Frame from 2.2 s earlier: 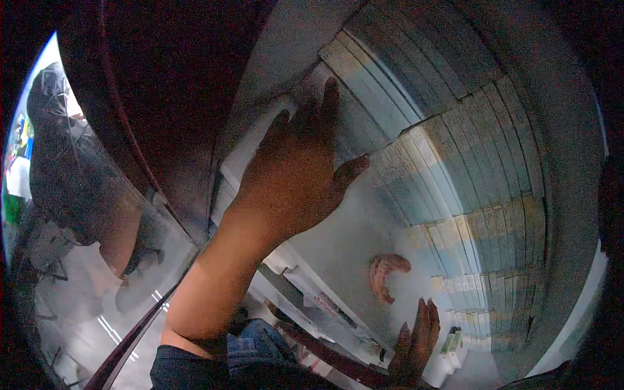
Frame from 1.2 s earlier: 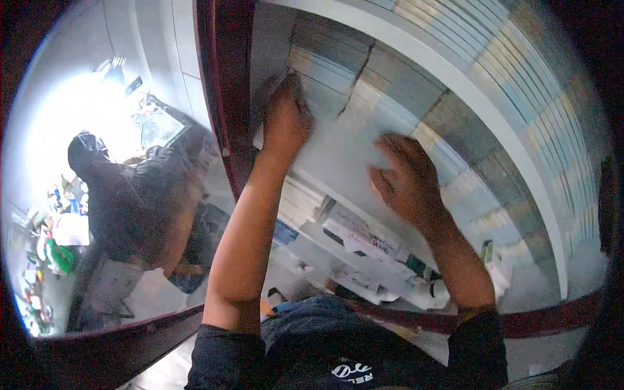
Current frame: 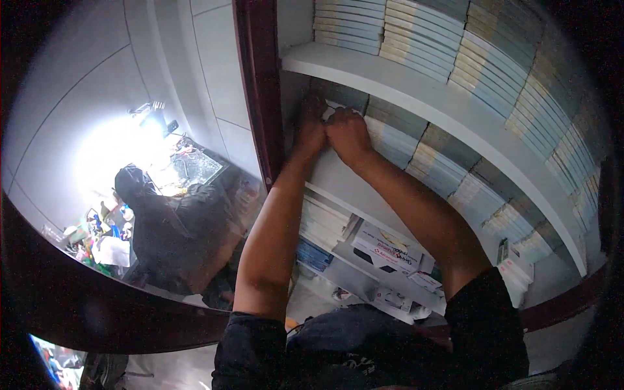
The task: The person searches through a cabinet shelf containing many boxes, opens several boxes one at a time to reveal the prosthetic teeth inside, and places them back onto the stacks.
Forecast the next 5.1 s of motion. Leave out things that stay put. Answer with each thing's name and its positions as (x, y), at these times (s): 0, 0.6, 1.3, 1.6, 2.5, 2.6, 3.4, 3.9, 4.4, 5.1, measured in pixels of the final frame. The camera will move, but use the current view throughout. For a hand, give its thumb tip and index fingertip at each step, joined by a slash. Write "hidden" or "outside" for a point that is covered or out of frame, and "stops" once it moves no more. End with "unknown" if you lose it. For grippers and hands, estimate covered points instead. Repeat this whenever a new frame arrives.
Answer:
flat blue and white box of prosthetic teeth: (332, 110) (340, 139) (377, 213) (336, 238) (334, 274) (334, 273) (331, 272) (313, 301) (309, 305) (308, 299)
left hand: (330, 114)/(319, 93) (337, 84)/(333, 83) (299, 192)/(335, 177) (307, 244)/(345, 229) (310, 285)/(342, 272) (310, 284)/(341, 269) (306, 283)/(331, 268) (292, 293)/(319, 280) (280, 302)/(308, 288) (281, 303)/(305, 286)
right hand: (337, 130)/(337, 124) (351, 176)/(348, 164) (431, 252)/(434, 234) (379, 295)/(382, 253) (356, 321)/(366, 261) (356, 321)/(365, 264) (384, 332)/(384, 300) (356, 347)/(352, 338) (360, 350)/(356, 335) (359, 335)/(352, 328)

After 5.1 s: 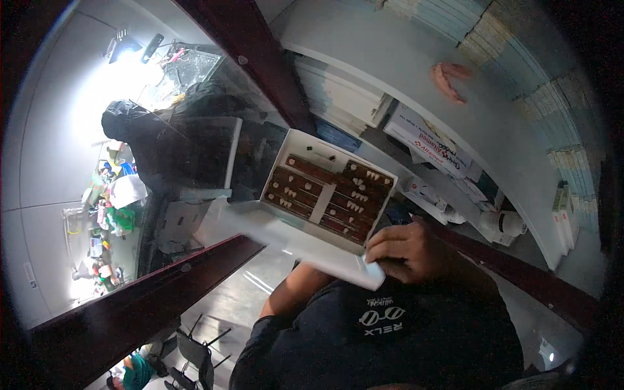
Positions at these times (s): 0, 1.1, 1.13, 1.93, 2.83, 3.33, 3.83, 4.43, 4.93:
flat blue and white box of prosthetic teeth: (320, 210) (377, 103) (376, 73) hidden hidden hidden hidden hidden hidden
left hand: (292, 210)/(321, 187) (292, 147)/(351, 136) (295, 144)/(350, 125) (410, 78)/(399, 48) (407, 80)/(392, 50) (407, 81)/(403, 55) (385, 76)/(372, 38) (405, 84)/(370, 27) (403, 86)/(386, 49)
right hand: (377, 269)/(370, 259) (459, 171)/(456, 132) (469, 145)/(470, 97) unknown

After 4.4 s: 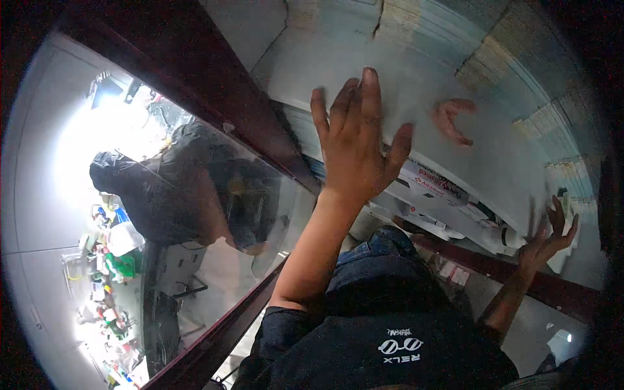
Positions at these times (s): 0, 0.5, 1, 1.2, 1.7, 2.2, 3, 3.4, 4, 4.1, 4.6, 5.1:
left hand: (406, 127)/(369, 70) (404, 128)/(385, 90) (387, 116)/(372, 84) (384, 112)/(375, 81) (377, 73)/(353, 50) (369, 71)/(348, 42) (357, 60)/(329, 21) (369, 66)/(337, 26) (356, 71)/(333, 51) (353, 68)/(330, 48) (370, 69)/(340, 43) (362, 71)/(331, 41)
right hand: (550, 223)/(572, 209) (543, 227)/(550, 219) (532, 221)/(545, 218) (540, 221)/(561, 217) (518, 218)/(546, 204) (513, 223)/(537, 200) (513, 215)/(532, 196) (510, 218)/(536, 192) (514, 219)/(532, 192) (509, 217)/(530, 191) (509, 209)/(528, 186) (514, 207)/(536, 190)

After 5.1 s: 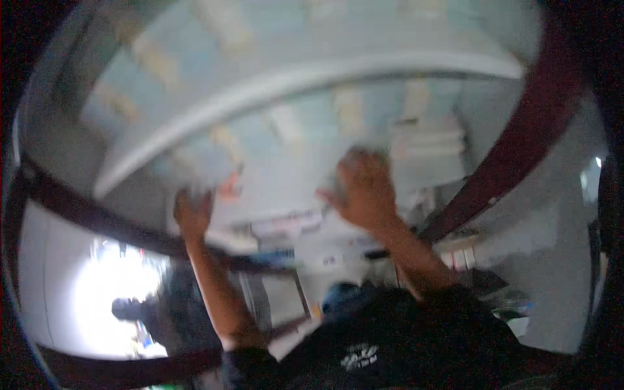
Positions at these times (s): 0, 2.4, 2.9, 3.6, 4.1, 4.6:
left hand: (212, 191)/(192, 185) (184, 193)/(183, 181) (255, 215)/(224, 197) (288, 209)/(295, 187) (329, 192)/(319, 177) (312, 167)/(292, 154)
right hand: (323, 192)/(344, 158) (341, 202)/(354, 182) (344, 214)/(352, 206) (350, 208)/(355, 203) (341, 214)/(343, 203) (371, 227)/(377, 220)

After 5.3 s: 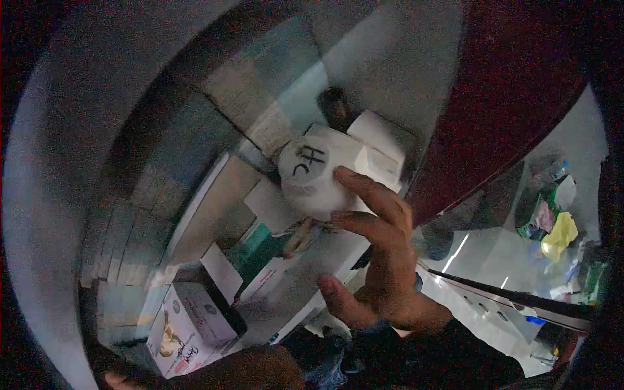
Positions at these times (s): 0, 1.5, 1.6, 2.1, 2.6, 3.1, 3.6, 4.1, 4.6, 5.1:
left hand: (104, 333)/(90, 325) (124, 332)/(114, 316) (124, 333)/(114, 314) (120, 351)/(113, 316) (112, 386)/(113, 322) (135, 375)/(140, 303) (176, 343)/(153, 308) (124, 360)/(161, 291) (131, 354)/(150, 291) (138, 357)/(162, 284)
right hand: (322, 274)/(338, 213) (326, 117)/(435, 18) (359, 109)/(437, 27) (441, 106)/(453, 48) (411, 152)/(454, 52) (405, 163)/(466, 52) (421, 174)/(459, 72) (414, 164)/(459, 38) (408, 152)/(453, 47) (427, 156)/(448, 59)

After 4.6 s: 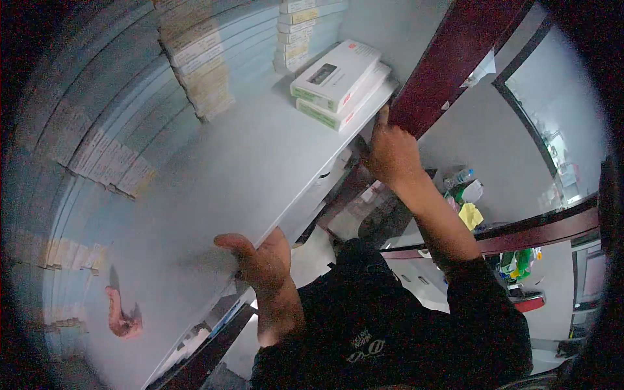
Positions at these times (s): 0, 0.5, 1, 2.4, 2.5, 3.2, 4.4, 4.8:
left hand: (202, 242)/(220, 196) (213, 240)/(227, 193) (241, 209)/(235, 197) (231, 219)/(224, 213) (233, 217)/(226, 211) (271, 214)/(255, 203) (276, 211)/(262, 192) (330, 263)/(306, 217)
right hand: (360, 143)/(388, 105) (367, 146)/(385, 108) (384, 113)/(368, 106) (356, 103)/(347, 89) (359, 103)/(350, 88) (381, 90)/(358, 75) (377, 90)/(358, 78) (377, 85)/(354, 76)

